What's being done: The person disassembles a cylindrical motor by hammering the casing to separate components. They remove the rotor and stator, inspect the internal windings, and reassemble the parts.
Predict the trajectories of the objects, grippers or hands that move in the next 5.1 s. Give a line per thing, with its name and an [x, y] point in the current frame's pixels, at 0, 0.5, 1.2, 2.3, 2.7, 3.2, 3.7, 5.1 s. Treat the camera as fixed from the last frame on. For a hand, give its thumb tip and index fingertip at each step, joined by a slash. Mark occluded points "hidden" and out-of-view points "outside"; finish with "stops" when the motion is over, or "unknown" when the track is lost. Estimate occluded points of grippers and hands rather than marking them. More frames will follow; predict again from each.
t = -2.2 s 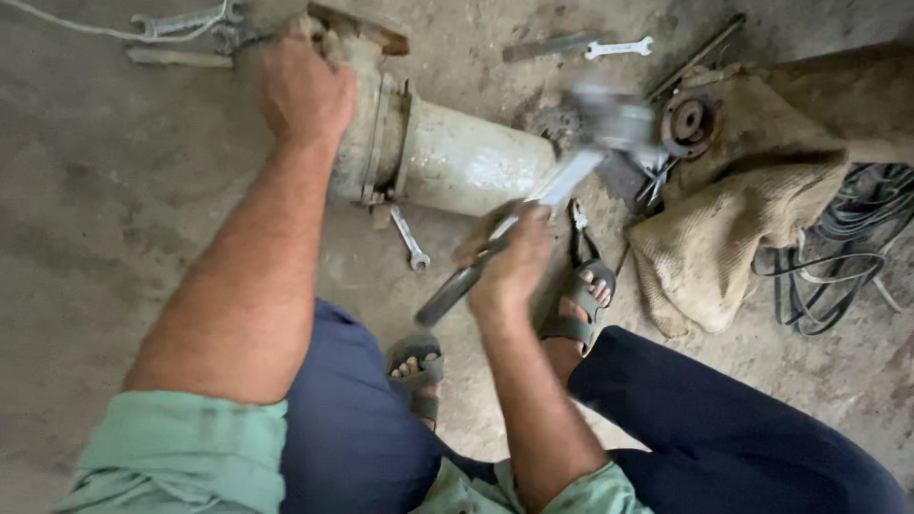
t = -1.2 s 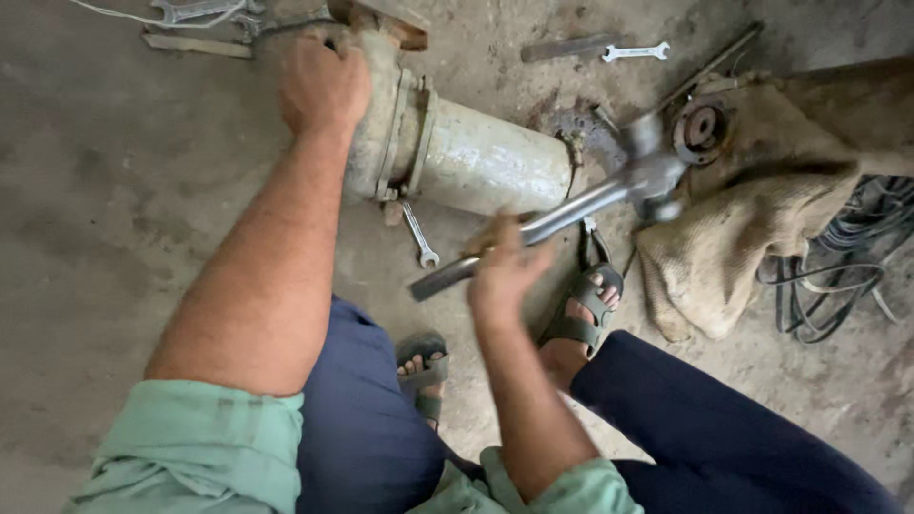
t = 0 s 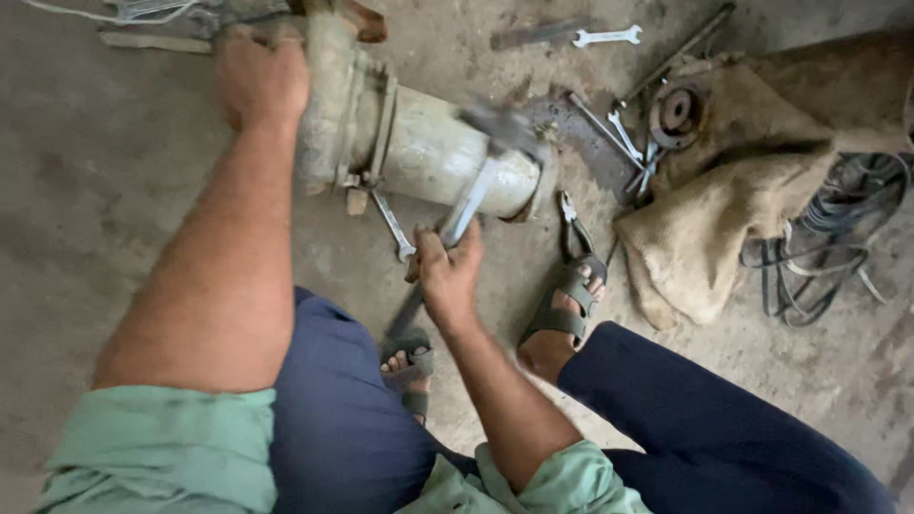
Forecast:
steel-handled ball-peen hammer: [464, 211] [411, 201] [666, 197] stops
rusty pump housing with rotor and shaft: [336, 103] [333, 97] [325, 97] [323, 101] [313, 104] [333, 166] [598, 244] [589, 274]
pale cylindrical motor casing with stator: [454, 154] [454, 154] [454, 154] [465, 133] [459, 146] [485, 179] [627, 157] [603, 173]
rusty motor end cover with long bolt: [543, 178] [543, 178] [543, 178] [558, 136] [548, 151] [574, 169] [622, 107] hidden
left hand: [284, 29]/[254, 31] [278, 18]/[240, 23] [287, 32]/[251, 36] [321, 46]/[286, 60] [309, 65]/[258, 62] [301, 139]/[251, 149] [683, 340]/[607, 296] [390, 251]/[385, 233]
right hand: [412, 229]/[427, 220] [392, 232]/[409, 209] [757, 140]/[778, 94] [488, 298]/[493, 271] [503, 342]/[511, 318] [511, 306]/[517, 282] [611, 267]/[635, 229] [896, 357]/[805, 331]

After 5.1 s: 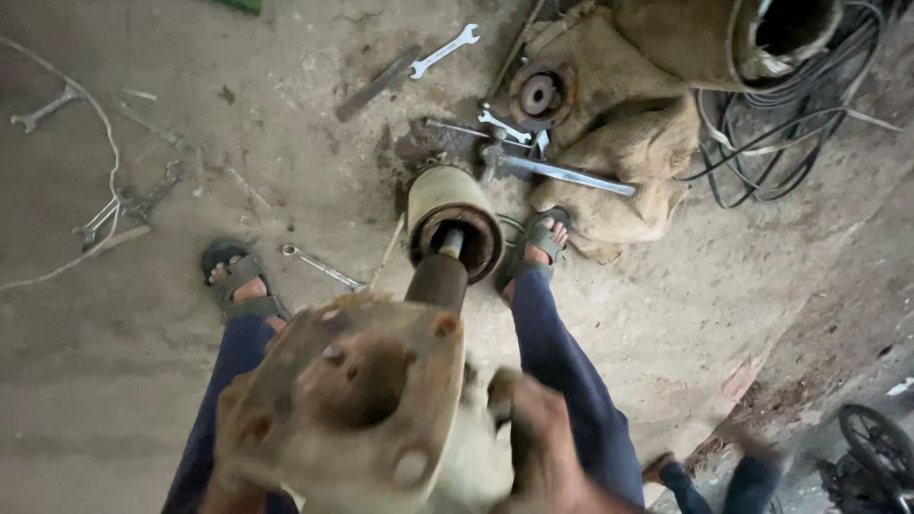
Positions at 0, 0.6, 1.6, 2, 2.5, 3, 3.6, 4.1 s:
rusty pump housing with rotor and shaft: [393, 393] [257, 461] [315, 329] [289, 324] [254, 298] [176, 167] [196, 142] [179, 100]
left hand: [286, 400]/[294, 363] [183, 440]/[205, 404] [238, 323]/[265, 322] [199, 312]/[225, 282] [287, 276]/[248, 252] [174, 181]/[129, 180] [227, 169]/[174, 149] [145, 22]/[90, 6]
right hand: [478, 481]/[495, 428] outside/[354, 469] [337, 379]/[383, 341] [322, 386]/[357, 343] [289, 368]/[303, 327] [296, 401]/[311, 371] [361, 377]/[371, 349] [350, 341]/[367, 311]

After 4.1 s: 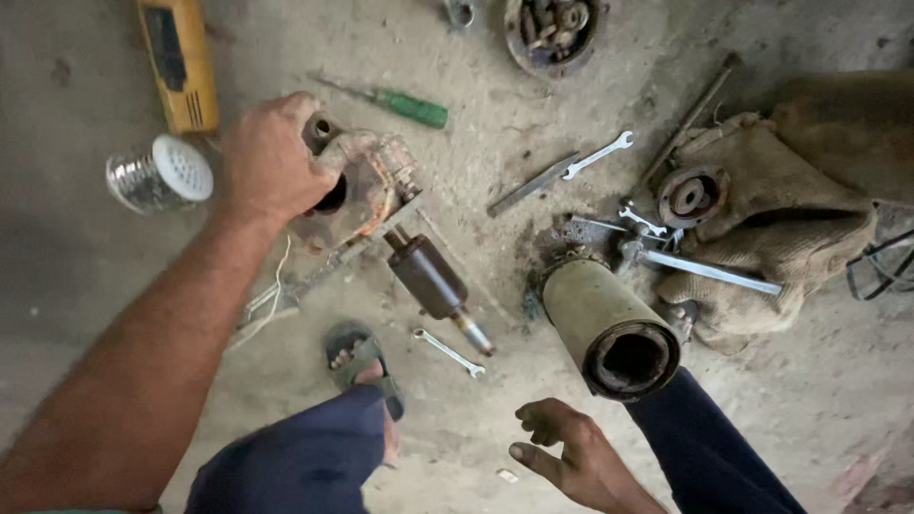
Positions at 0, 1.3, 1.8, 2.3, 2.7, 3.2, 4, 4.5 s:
rusty pump housing with rotor and shaft: [378, 211] [379, 216] [381, 213] [384, 212] [379, 218] [379, 213] [364, 200] [377, 201]
left hand: [368, 147]/[321, 134] [372, 143]/[326, 117] [349, 139]/[304, 107] [337, 143]/[298, 113] [340, 146]/[303, 121] [333, 143]/[296, 116] [303, 132]/[268, 101] [324, 136]/[288, 100]
right hand: [513, 450]/[519, 413] [468, 313]/[473, 316] [473, 307]/[466, 323] [487, 309]/[467, 329] [485, 309]/[467, 331] [478, 314]/[465, 326] [428, 318]/[435, 303] [449, 314]/[471, 299]

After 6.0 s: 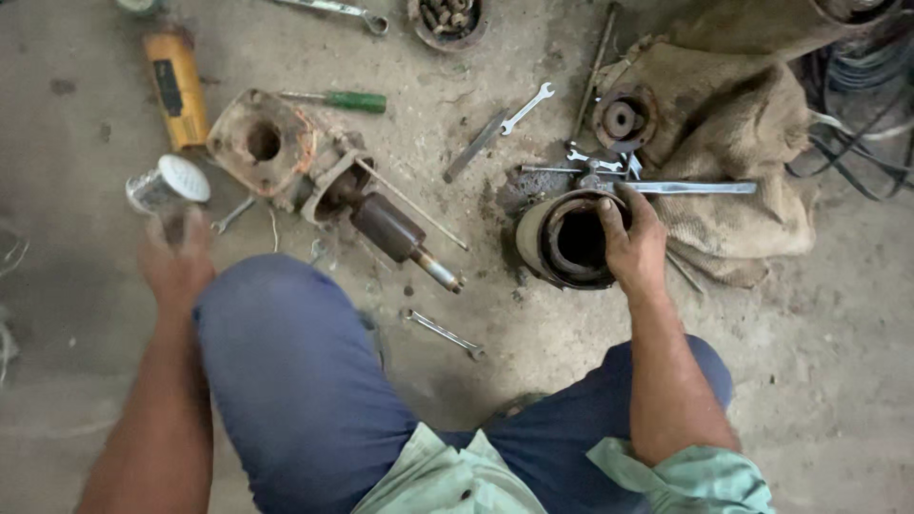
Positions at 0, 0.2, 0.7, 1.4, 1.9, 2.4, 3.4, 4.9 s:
steel-handled ball-peen hammer: [671, 187] [671, 187] [671, 187] [671, 187] [671, 187] [671, 187] [666, 188] [687, 308]
pale cylindrical motor casing with stator: [571, 238] [578, 222] [551, 218] [564, 253] [544, 275] [480, 310] [517, 273] [519, 272]
rusty motor end cover with long bolt: hidden hidden hidden hidden hidden [527, 255] [572, 233] [577, 224]
left hand: [188, 212]/[173, 210] [216, 358]/[203, 361] [78, 313]/[55, 316] [615, 302]/[585, 255] [589, 290]/[562, 285] [463, 334]/[450, 339] [498, 284]/[464, 283] [504, 277]/[464, 278]
right hand: [610, 203]/[622, 187] [618, 183]/[627, 182] [575, 207]/[598, 184] [595, 230]/[597, 221] [569, 259]/[580, 254] [532, 244]/[542, 232] [620, 198]/[629, 183] [639, 326]/[670, 318]

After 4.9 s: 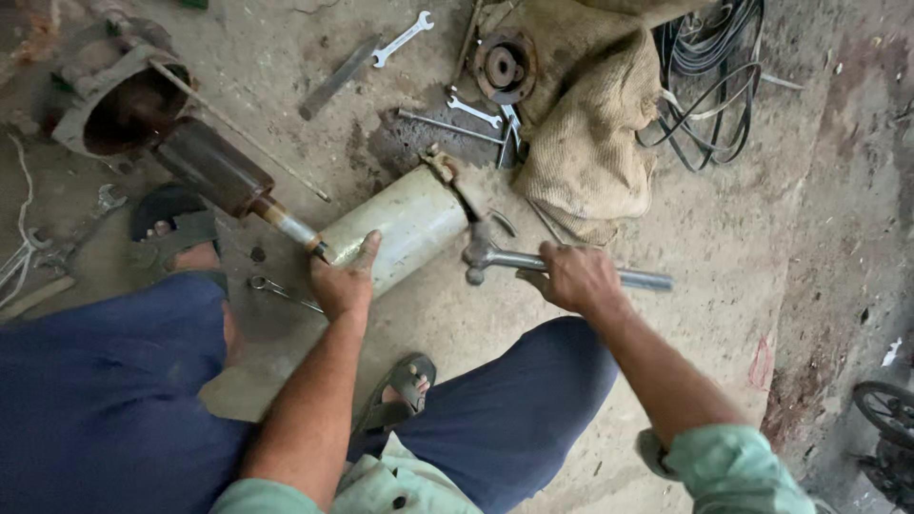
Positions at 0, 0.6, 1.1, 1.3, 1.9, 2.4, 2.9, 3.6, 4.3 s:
steel-handled ball-peen hammer: [560, 266] [563, 243] [569, 176] [590, 184] stops
pale cylindrical motor casing with stator: [396, 231] [397, 228] [403, 231] [401, 230] [402, 237] [401, 245] [410, 252] [413, 255] [422, 204]
rusty motor end cover with long bolt: [457, 180] [476, 173] [476, 173] [475, 173] [499, 155] [558, 169] [509, 198] stops
left hand: [379, 236]/[332, 238] [389, 241]/[336, 240] [399, 256]/[342, 264] [396, 254]/[344, 259] [391, 261]/[341, 257] [391, 283]/[342, 265] [372, 270]/[359, 274] [366, 261]/[360, 270] [354, 211]/[371, 214]
right hand: [515, 284]/[543, 276] [540, 250]/[571, 246] [557, 188]/[581, 171] [506, 186]/[522, 150] [522, 171]/[534, 140] [585, 178]/[585, 156] [438, 213]/[466, 195] [419, 221]/[457, 176] [436, 237]/[446, 200]

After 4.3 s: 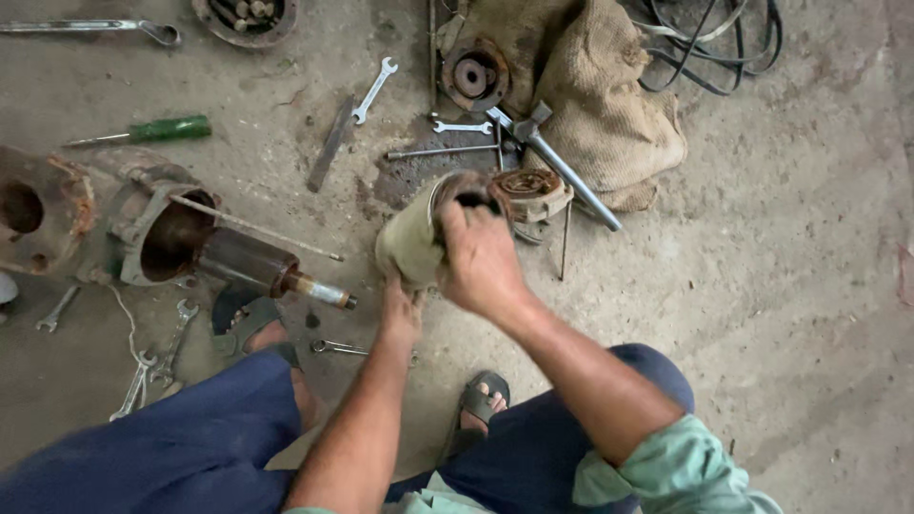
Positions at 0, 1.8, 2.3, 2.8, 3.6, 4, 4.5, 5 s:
pale cylindrical motor casing with stator: [436, 231] [432, 268] stops
left hand: [385, 256]/[404, 253] [348, 361]/[340, 313] [186, 404]/[135, 320] [200, 427]/[147, 335] [168, 427]/[121, 329] [171, 431]/[132, 334] unknown

